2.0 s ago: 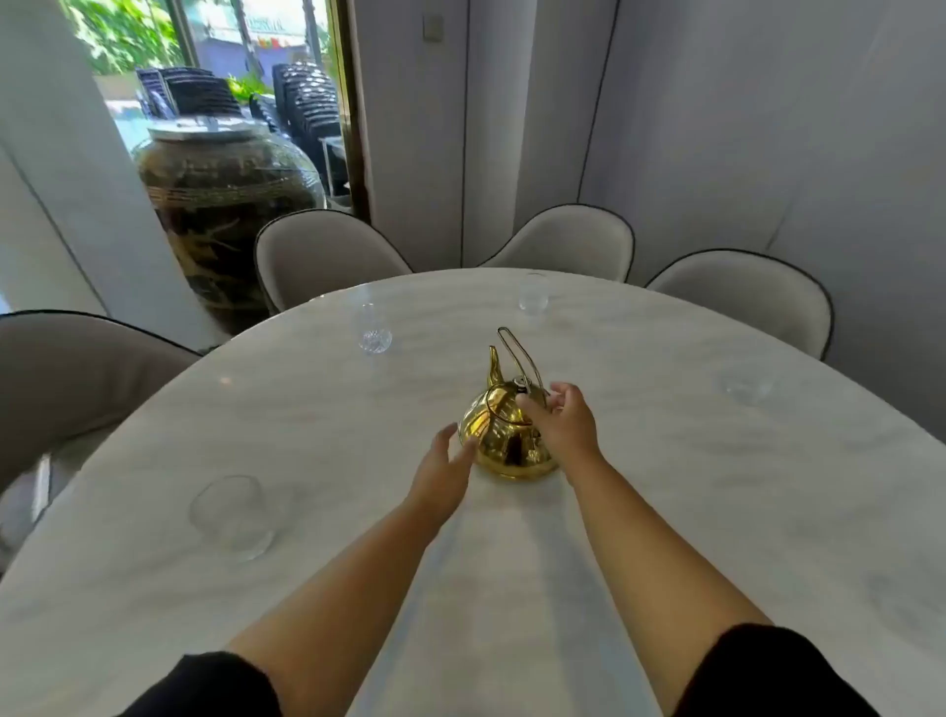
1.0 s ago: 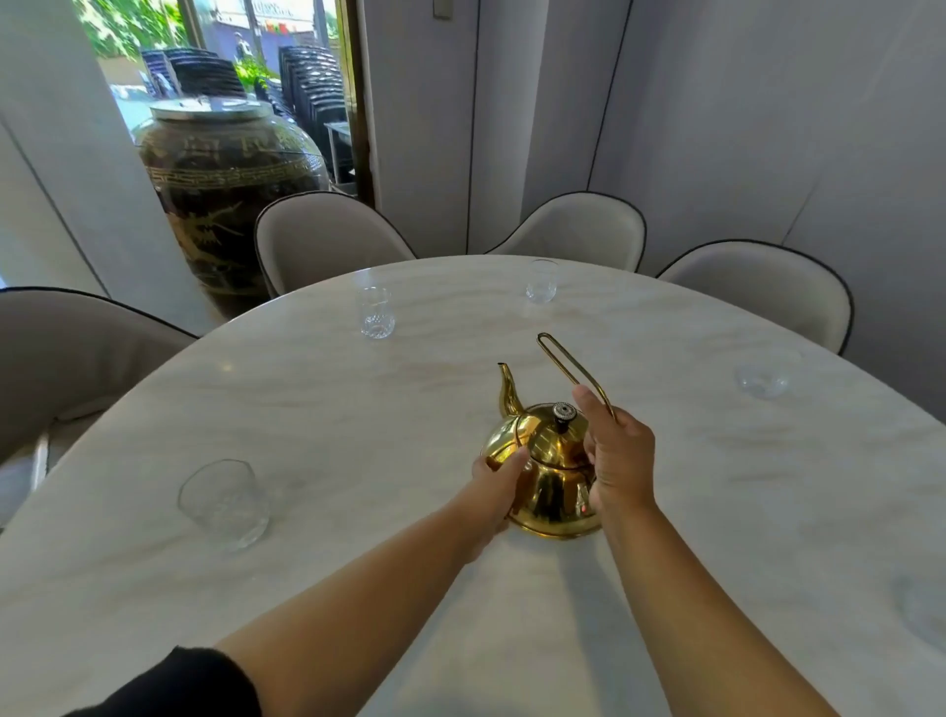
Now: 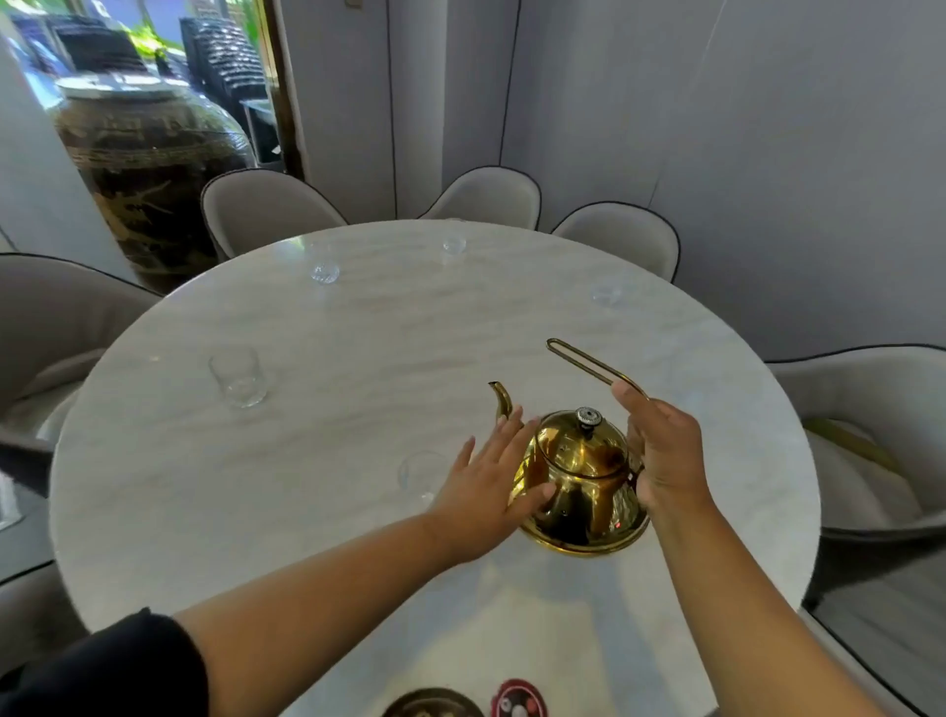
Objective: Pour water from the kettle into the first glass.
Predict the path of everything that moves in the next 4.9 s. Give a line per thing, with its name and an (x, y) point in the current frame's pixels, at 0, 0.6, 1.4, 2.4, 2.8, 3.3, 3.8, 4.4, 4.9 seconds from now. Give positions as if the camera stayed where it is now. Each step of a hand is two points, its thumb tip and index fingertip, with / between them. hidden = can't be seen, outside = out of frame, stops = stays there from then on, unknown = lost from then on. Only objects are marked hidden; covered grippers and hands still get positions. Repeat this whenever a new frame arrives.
golden kettle: (579, 480) (567, 512) (550, 523) (550, 511) (551, 507) stops
left hand: (557, 483)/(541, 412) (550, 553)/(554, 478) (530, 570)/(528, 484) (536, 561)/(527, 476) (538, 558)/(529, 473) (541, 557)/(530, 473) stops
right hand: (613, 383)/(653, 432) (565, 424)/(615, 455) (517, 427)/(568, 455) (500, 412)/(554, 441) (497, 410)/(551, 442) (496, 411)/(551, 430) (493, 408)/(548, 426) (494, 408)/(549, 425) (506, 409)/(562, 428)

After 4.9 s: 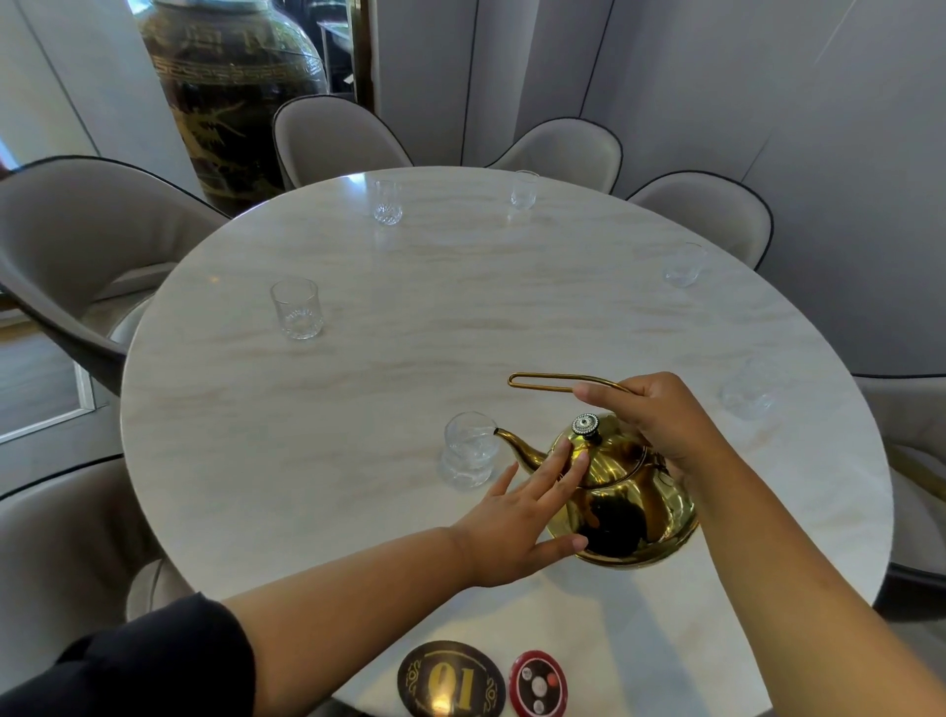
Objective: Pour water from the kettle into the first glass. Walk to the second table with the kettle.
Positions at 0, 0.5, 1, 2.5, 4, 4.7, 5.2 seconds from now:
golden kettle: (616, 491) (607, 496) (641, 539) hidden outside outside outside
left hand: (589, 536)/(592, 451) (594, 541)/(599, 463) (625, 562)/(631, 500) unknown
right hand: (576, 384)/(638, 415) (616, 415)/(658, 444) (678, 464)/(720, 523) unknown

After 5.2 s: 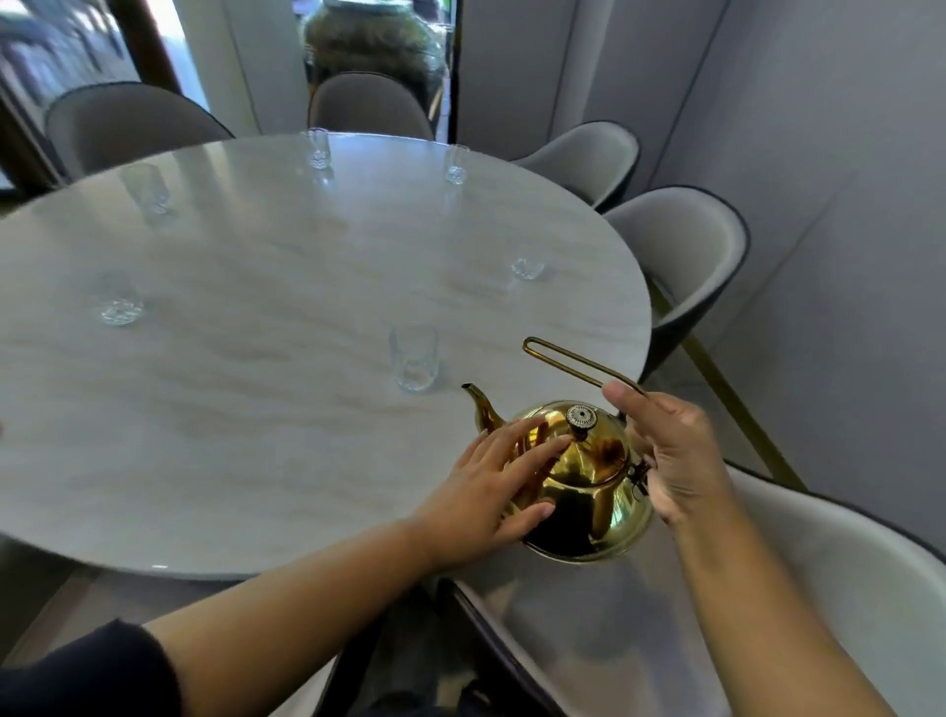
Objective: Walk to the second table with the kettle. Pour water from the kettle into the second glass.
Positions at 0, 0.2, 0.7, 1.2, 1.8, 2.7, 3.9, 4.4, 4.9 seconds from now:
golden kettle: (576, 480) (557, 418) (525, 357) (513, 343) stops
left hand: (557, 500)/(568, 428) (540, 446)/(546, 380) (509, 395)/(515, 333) (500, 385)/(502, 324) (496, 379)/(494, 317) stops
right hand: (597, 386)/(633, 435) (576, 331)/(602, 368) (514, 274)/(554, 297) (482, 262)/(527, 281) (465, 257)/(508, 278) stops

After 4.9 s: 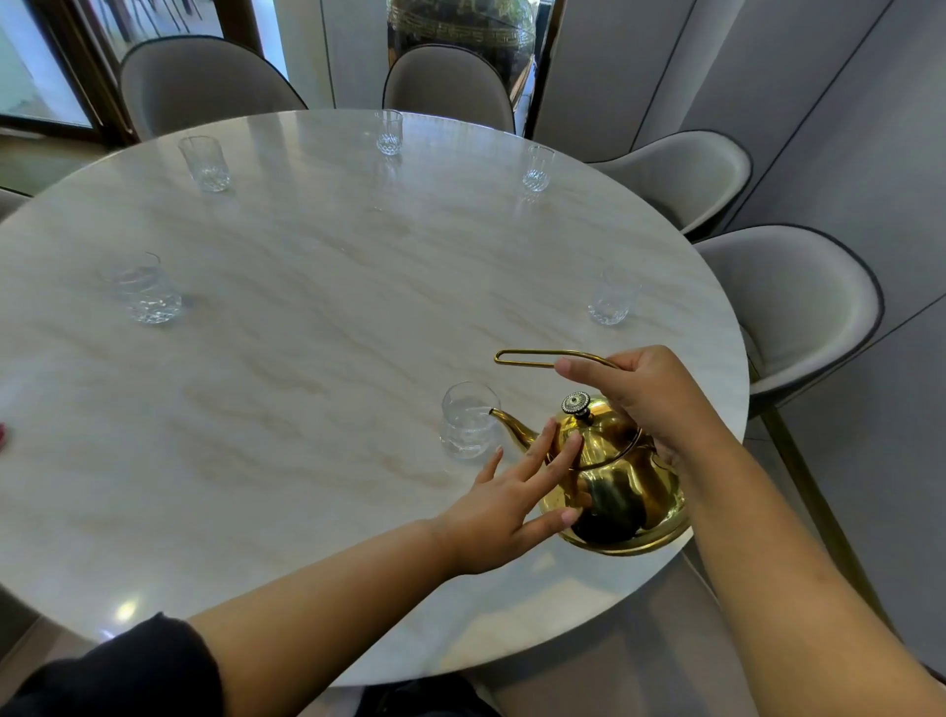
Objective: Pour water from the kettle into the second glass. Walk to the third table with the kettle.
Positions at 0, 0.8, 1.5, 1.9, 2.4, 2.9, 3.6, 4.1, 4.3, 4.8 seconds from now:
golden kettle: (609, 475) (609, 527) outside hidden hidden hidden outside outside outside outside
left hand: (579, 508)/(584, 434) (588, 555)/(603, 487) outside outside unknown
right hand: (557, 356)/(613, 392) (645, 446)/(684, 512) outside unknown

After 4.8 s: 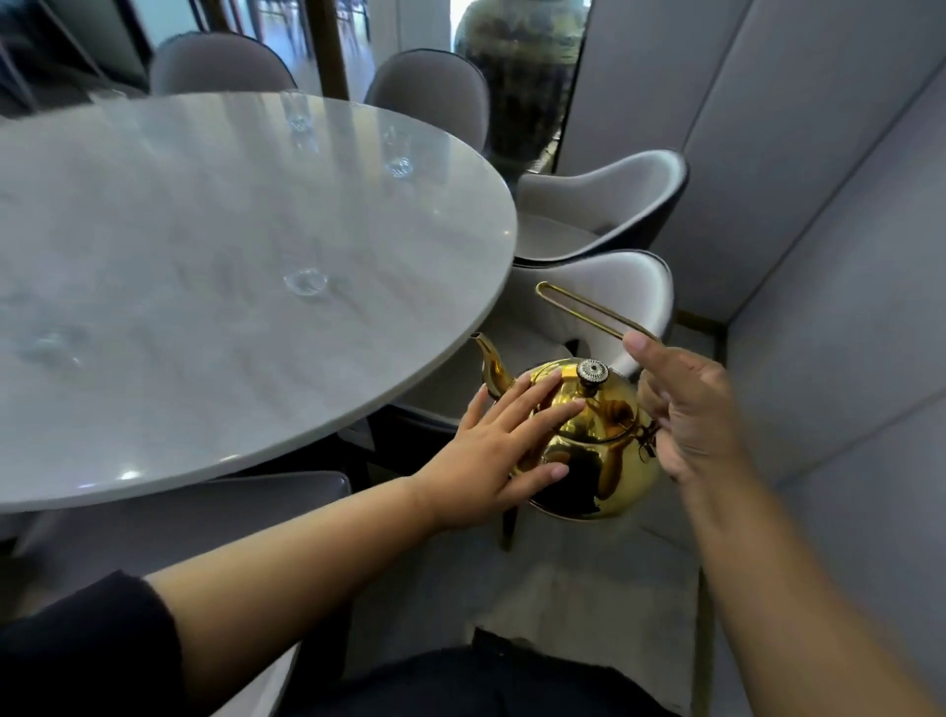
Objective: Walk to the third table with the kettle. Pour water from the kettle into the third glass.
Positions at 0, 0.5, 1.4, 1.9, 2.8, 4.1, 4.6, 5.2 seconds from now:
golden kettle: (584, 439) (480, 260) (388, 208) (376, 203) stops
left hand: (567, 463)/(582, 394) (476, 290)/(472, 248) (390, 249)/(377, 203) (377, 245)/(361, 200) stops
right hand: (624, 333)/(667, 398) (483, 184)/(513, 211) (353, 149)/(391, 161) (325, 150)/(364, 157) (310, 148)/(354, 158) (304, 150)/(346, 159) (305, 152)/(347, 157) (314, 150)/(357, 155)

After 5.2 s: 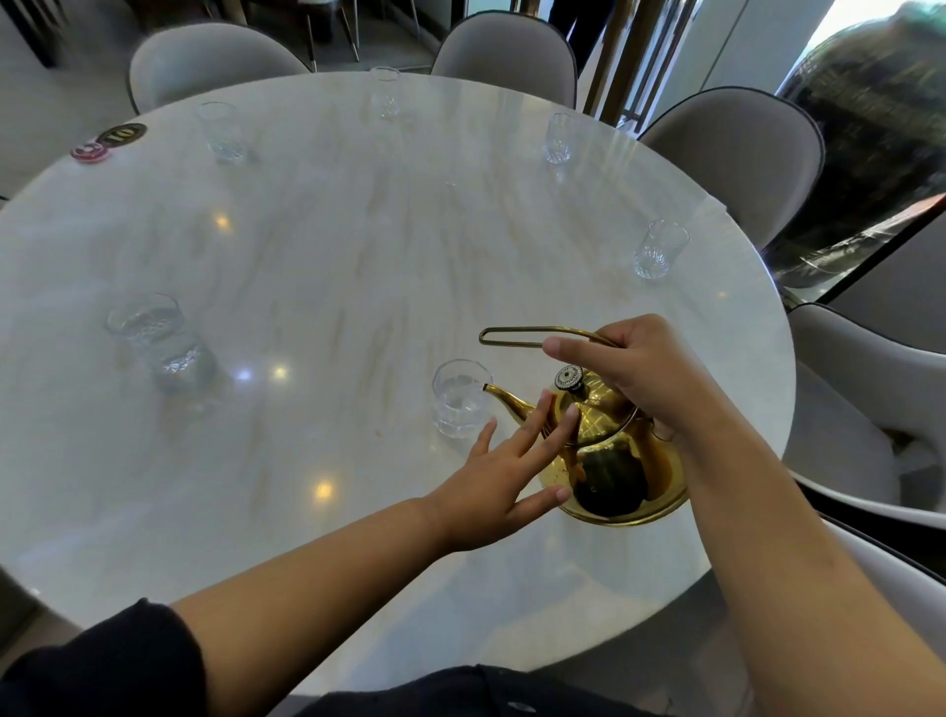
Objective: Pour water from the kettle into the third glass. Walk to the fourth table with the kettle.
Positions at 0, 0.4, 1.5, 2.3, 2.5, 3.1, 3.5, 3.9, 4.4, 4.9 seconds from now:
golden kettle: (608, 446) (613, 461) outside hidden hidden outside outside outside outside outside
left hand: (573, 486)/(579, 408) (586, 492)/(595, 417) outside unknown
right hand: (545, 338)/(612, 373) (593, 353)/(654, 396) outside unknown

